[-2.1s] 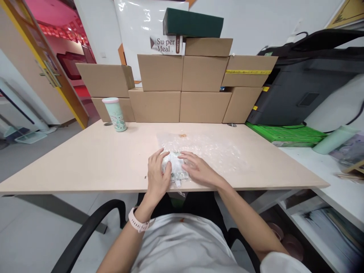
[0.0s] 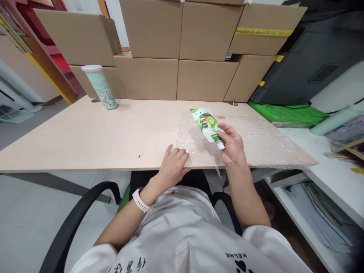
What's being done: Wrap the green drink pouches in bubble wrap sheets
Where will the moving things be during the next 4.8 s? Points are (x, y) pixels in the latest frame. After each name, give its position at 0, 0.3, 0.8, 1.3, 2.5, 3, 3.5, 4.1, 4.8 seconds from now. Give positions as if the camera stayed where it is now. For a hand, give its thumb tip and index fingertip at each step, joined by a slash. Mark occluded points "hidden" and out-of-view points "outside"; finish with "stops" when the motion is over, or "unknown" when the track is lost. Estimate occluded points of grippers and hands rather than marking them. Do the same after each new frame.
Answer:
green and white drink pouch: (207, 126) (182, 150) (186, 151) (185, 154) (199, 151) (197, 151) (195, 153) (208, 142) (208, 144)
clear bubble wrap sheet: (239, 141) (234, 142) (229, 143) (227, 143) (225, 139) (224, 138) (220, 138) (221, 134) (220, 133)
left hand: (187, 168)/(191, 159) (176, 169)/(182, 168) (176, 171)/(185, 172) (175, 173)/(181, 173) (206, 173)/(212, 154) (201, 172)/(204, 149) (190, 179)/(199, 147) (210, 172)/(219, 146) (217, 166)/(226, 149)
right hand: (213, 132)/(217, 127) (193, 150)/(190, 147) (199, 155)/(193, 152) (196, 157)/(192, 155) (215, 152)/(215, 166) (207, 158)/(204, 152) (196, 176)/(196, 151) (213, 154)/(213, 164) (217, 168)/(219, 152)

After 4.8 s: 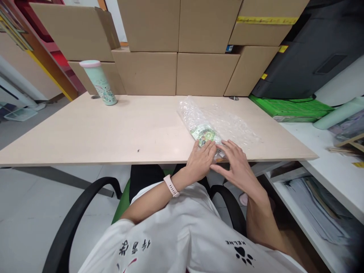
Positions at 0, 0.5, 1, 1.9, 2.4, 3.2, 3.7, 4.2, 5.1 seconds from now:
green and white drink pouch: (206, 139) (205, 139) (204, 137) (203, 147) (199, 145) (185, 167) (183, 169) (180, 164) (182, 147)
clear bubble wrap sheet: (217, 127) (218, 128) (214, 128) (191, 139) (189, 139) (185, 157) (184, 159) (179, 156) (182, 147)
left hand: (214, 160)/(224, 144) (200, 163)/(213, 146) (200, 157)/(200, 136) (210, 142)/(211, 136) (209, 140)/(209, 137) (191, 155)/(194, 147) (188, 154)/(193, 148) (186, 141)/(192, 136) (181, 141)/(182, 125)
right hand: (213, 162)/(216, 146) (206, 164)/(210, 146) (216, 151)/(214, 153) (218, 145)/(215, 154) (206, 163)/(206, 148) (202, 164)/(196, 157) (187, 167)/(185, 155) (186, 171)/(183, 173) (189, 156)/(194, 135)

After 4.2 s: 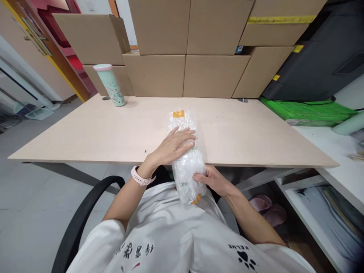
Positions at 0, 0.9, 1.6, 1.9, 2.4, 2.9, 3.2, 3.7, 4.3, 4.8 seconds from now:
green and white drink pouch: (187, 165) (189, 149) (186, 149) (185, 148) (192, 139) (184, 138) (188, 139) (176, 133) (178, 140) (199, 141)
clear bubble wrap sheet: (186, 157) (189, 149) (186, 149) (185, 148) (189, 118) (203, 132) (212, 132) (222, 130) (218, 140) (221, 134)
left hand: (194, 142)/(199, 138) (189, 142)/(190, 127) (190, 144)/(189, 132) (181, 146)/(179, 130) (190, 151)/(189, 134) (178, 143)/(163, 126) (196, 150)/(193, 138) (168, 136)/(158, 119) (186, 150)/(181, 145) (174, 153)/(175, 145)
right hand: (193, 173)/(189, 175) (196, 157)/(202, 137) (189, 153)/(186, 138) (207, 138)/(201, 130) (197, 150)/(207, 127) (225, 132)/(225, 120) (240, 128)/(242, 119) (267, 127)/(276, 112) (191, 164)/(188, 148) (230, 147)/(224, 144)

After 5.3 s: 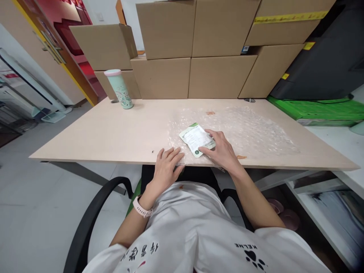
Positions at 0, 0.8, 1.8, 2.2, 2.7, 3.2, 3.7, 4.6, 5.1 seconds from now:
green and white drink pouch: (197, 140) (183, 149) (202, 141) (206, 143) (207, 145) (203, 141) (205, 140) (203, 144) (204, 143)
clear bubble wrap sheet: (230, 135) (226, 135) (226, 132) (227, 130) (226, 131) (216, 132) (212, 132) (223, 137) (221, 136)
left hand: (186, 165)/(186, 155) (173, 164)/(175, 163) (210, 148)/(210, 135) (224, 161)/(227, 151) (213, 156)/(206, 137) (211, 157)/(208, 134) (225, 159)/(226, 145) (201, 151)/(196, 134) (186, 148)/(182, 138)
right hand: (198, 146)/(202, 131) (190, 151)/(186, 147) (211, 147)/(213, 157) (225, 147)/(227, 159) (216, 152)/(211, 143) (204, 156)/(201, 159) (224, 155)/(227, 161) (203, 165)/(201, 154) (209, 159)/(212, 157)

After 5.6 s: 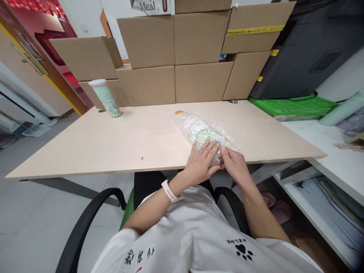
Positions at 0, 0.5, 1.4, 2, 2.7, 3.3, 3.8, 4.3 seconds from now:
green and white drink pouch: (207, 141) (209, 144) (202, 168) (195, 175) (193, 152) (185, 147) (184, 145) (180, 131)
clear bubble wrap sheet: (206, 136) (207, 138) (203, 160) (194, 175) (193, 152) (185, 147) (185, 146) (179, 131)
left hand: (219, 167)/(219, 146) (218, 162)/(222, 153) (202, 191)/(216, 184) (203, 172)/(218, 161) (187, 146)/(178, 130) (184, 145)/(183, 128) (176, 140)/(170, 128) (175, 142)/(170, 124)
right hand: (218, 148)/(221, 160) (236, 147)/(240, 153) (210, 164)/(204, 174) (202, 192)/(203, 194) (198, 150)/(212, 135) (179, 141)/(175, 130) (191, 132)/(188, 125) (190, 131)/(191, 119)

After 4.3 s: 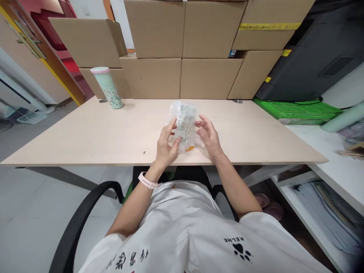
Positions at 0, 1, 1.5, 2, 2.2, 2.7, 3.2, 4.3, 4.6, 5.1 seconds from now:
green and white drink pouch: (185, 127) (186, 134) (183, 134) (160, 134) (164, 136) (177, 136) (177, 136) (155, 144) (150, 146) (180, 136)
clear bubble wrap sheet: (184, 126) (186, 131) (204, 128) (193, 135) (197, 134) (205, 133) (198, 133) (194, 130) (193, 136) (203, 128)
left hand: (180, 137)/(176, 118) (188, 146)/(192, 134) (209, 156)/(207, 149) (154, 134)/(156, 129) (166, 154)/(168, 140) (149, 141)/(145, 128) (153, 157)/(152, 152) (142, 162)/(145, 162) (136, 154)/(136, 140) (193, 149)/(194, 135)

